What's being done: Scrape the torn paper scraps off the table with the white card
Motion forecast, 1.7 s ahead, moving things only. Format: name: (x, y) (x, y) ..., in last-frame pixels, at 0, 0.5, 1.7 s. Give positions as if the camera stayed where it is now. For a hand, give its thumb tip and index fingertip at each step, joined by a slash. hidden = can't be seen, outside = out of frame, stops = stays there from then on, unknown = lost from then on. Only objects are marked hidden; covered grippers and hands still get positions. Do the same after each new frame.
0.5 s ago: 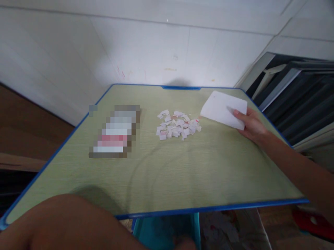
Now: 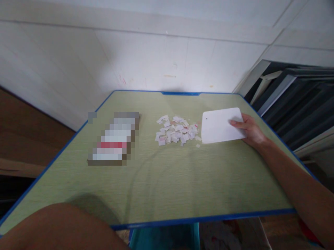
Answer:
white plastic card: (223, 125) (223, 119) (210, 133)
left hand: (136, 243)/(142, 235) (118, 227)/(114, 229) (115, 244)/outside
right hand: (230, 121)/(228, 117) (231, 118)/(230, 112) (220, 132)/(216, 127)

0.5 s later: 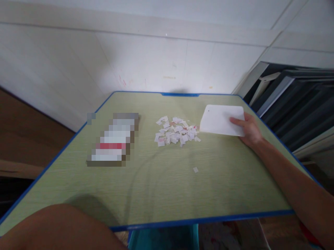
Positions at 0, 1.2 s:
white plastic card: (222, 120) (210, 134)
left hand: (117, 228)/(113, 231) (114, 246)/outside
right hand: (230, 119)/(230, 114) (220, 133)/(216, 128)

